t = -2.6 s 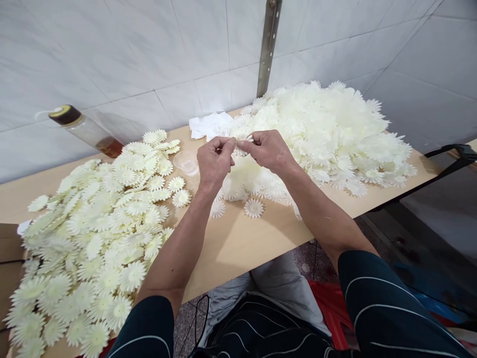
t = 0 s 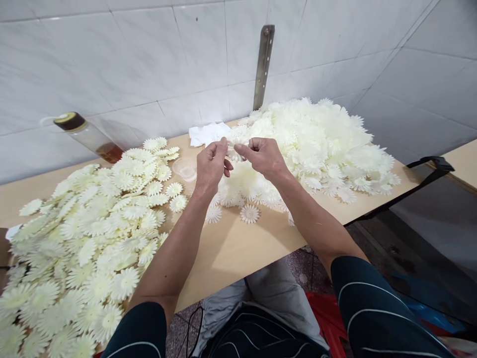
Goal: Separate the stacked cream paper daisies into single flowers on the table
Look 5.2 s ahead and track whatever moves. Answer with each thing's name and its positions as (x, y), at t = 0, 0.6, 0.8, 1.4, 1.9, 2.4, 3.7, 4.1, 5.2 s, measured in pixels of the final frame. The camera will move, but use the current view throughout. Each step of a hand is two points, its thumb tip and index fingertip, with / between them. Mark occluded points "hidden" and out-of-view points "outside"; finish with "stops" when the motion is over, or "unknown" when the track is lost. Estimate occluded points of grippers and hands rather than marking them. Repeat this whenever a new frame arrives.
stack of thin cream paper daisies: (233, 151) (233, 154) (227, 147) (230, 148) (239, 150) (240, 159) (236, 133) (238, 127) (236, 134)
left hand: (232, 132)/(229, 150) (233, 141)/(224, 156) (225, 136)/(218, 147) (226, 142)/(221, 148) (233, 147)/(232, 151) (243, 148)/(231, 157) (232, 133)/(228, 139) (236, 129)/(231, 136) (230, 129)/(226, 136)
right hand: (229, 142)/(250, 158) (227, 158)/(246, 163) (232, 153)/(248, 161) (261, 140)/(262, 139) (229, 145)/(254, 157) (227, 146)/(255, 161) (242, 114)/(255, 135) (229, 130)/(255, 138) (260, 126)/(266, 135)

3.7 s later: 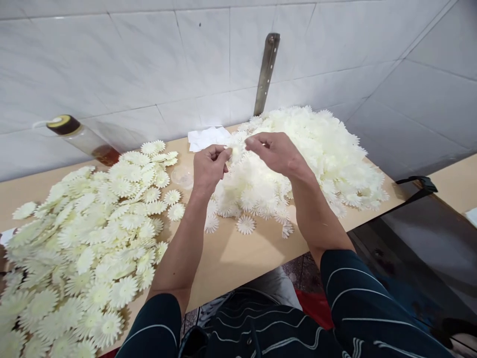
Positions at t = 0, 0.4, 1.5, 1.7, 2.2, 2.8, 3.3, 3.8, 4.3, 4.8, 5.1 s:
stack of thin cream paper daisies: (236, 149) (239, 146) (236, 152) (241, 154) (244, 157) (245, 157) (244, 148) (245, 155) (239, 152) (242, 154) (246, 156)
left hand: (233, 149)/(228, 155) (237, 147)/(232, 153) (230, 146)/(226, 153) (235, 148)/(231, 155) (237, 151)/(236, 157) (242, 149)/(237, 156) (241, 144)/(236, 149) (241, 146)/(236, 154) (235, 141)/(229, 150) (237, 147)/(226, 157) (243, 148)/(241, 149)
right hand: (243, 137)/(255, 154) (230, 151)/(255, 157) (260, 144)/(265, 152) (264, 143)/(266, 152) (280, 142)/(276, 146) (240, 142)/(251, 153) (232, 146)/(258, 157) (239, 137)/(270, 156) (246, 150)/(273, 156) (258, 121)/(278, 145) (243, 134)/(273, 154)

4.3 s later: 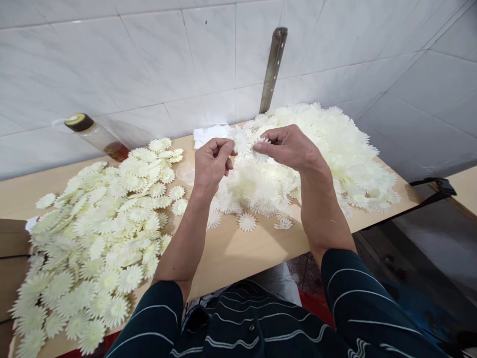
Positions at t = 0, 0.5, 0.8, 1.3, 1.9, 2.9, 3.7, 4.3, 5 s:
stack of thin cream paper daisies: (241, 148) (244, 150) (248, 152) (249, 156) (253, 162) (242, 151) (243, 150) (245, 144) (246, 144)
left hand: (237, 137)/(232, 147) (239, 143)/(228, 153) (245, 145)/(244, 146) (251, 151)/(245, 147) (254, 157)/(248, 156) (238, 141)/(229, 148) (236, 145)/(234, 150) (235, 147)/(235, 142) (247, 150)/(240, 156)
right hand: (247, 146)/(275, 153) (259, 118)/(281, 142) (245, 130)/(275, 151) (240, 144)/(263, 161) (239, 163)/(270, 165) (255, 144)/(265, 152) (257, 139)/(277, 149) (248, 143)/(257, 147) (245, 144)/(250, 147)

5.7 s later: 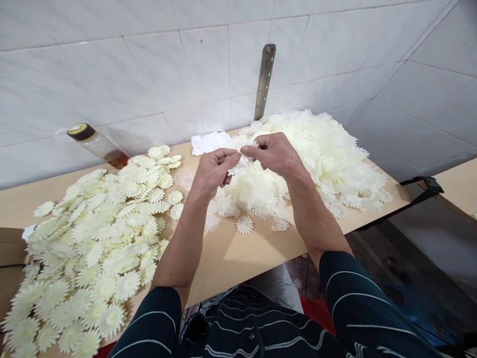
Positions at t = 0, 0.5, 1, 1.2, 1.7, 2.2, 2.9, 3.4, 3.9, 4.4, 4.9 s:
left hand: (241, 154)/(238, 157) (242, 153)/(239, 155) (239, 148)/(232, 157) (235, 149)/(230, 155) (238, 153)/(235, 159) (232, 152)/(232, 155) (234, 155)/(235, 153) (230, 155)/(231, 147) (235, 159)/(232, 148) (235, 149)/(233, 153) (241, 145)/(234, 157)
right hand: (235, 147)/(256, 160) (240, 140)/(264, 157) (235, 144)/(270, 155) (242, 141)/(274, 154) (249, 137)/(255, 154) (244, 149)/(259, 157) (247, 133)/(279, 149) (263, 130)/(268, 147) (230, 155)/(244, 163) (233, 142)/(256, 160) (231, 152)/(263, 160)

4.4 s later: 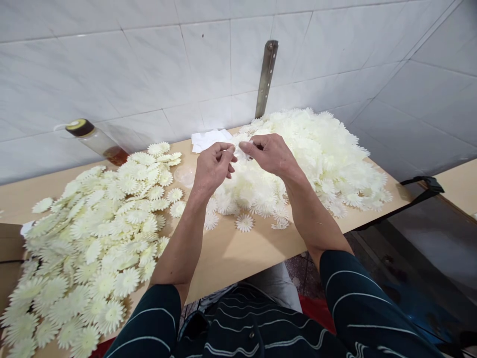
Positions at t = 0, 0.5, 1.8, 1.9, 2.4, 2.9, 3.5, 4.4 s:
stack of thin cream paper daisies: (241, 154) (244, 157) (248, 154) (248, 154) (251, 161) (240, 157) hidden hidden
left hand: (236, 146)/(234, 151) (242, 142)/(235, 154) (244, 143)/(240, 150) (250, 151)/(241, 150) (245, 152)/(240, 160) (232, 152)/(232, 157) (194, 150)/(195, 147) (183, 211)/(181, 200)
right hand: (234, 139)/(257, 158) (232, 149)/(264, 157) (235, 154)/(272, 157) (235, 153)/(271, 158) (241, 167)/(273, 164) (258, 148)/(276, 158) (271, 147)/(270, 152) (262, 162)/(264, 160)

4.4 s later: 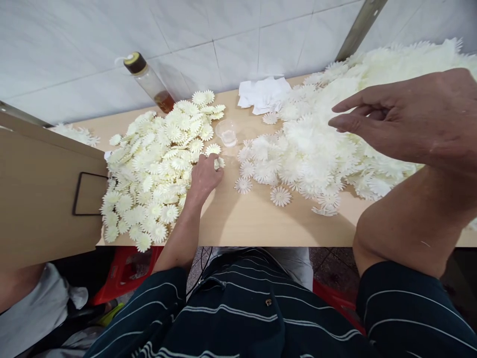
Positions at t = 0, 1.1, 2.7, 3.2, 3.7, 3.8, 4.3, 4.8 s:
thick stack of cream paper daisies: (218, 163) (257, 162) (215, 155) (220, 153) (228, 153) (236, 150) (265, 156) (255, 167)
left hand: (217, 168)/(217, 157) (258, 159)/(249, 166) (230, 151)/(222, 158) (228, 150)/(221, 156) (227, 148)/(226, 153) (230, 151)/(229, 150) (239, 159)/(236, 152) (230, 150)/(238, 156)
right hand: (335, 122)/(337, 120) (251, 166)/(258, 157) unknown

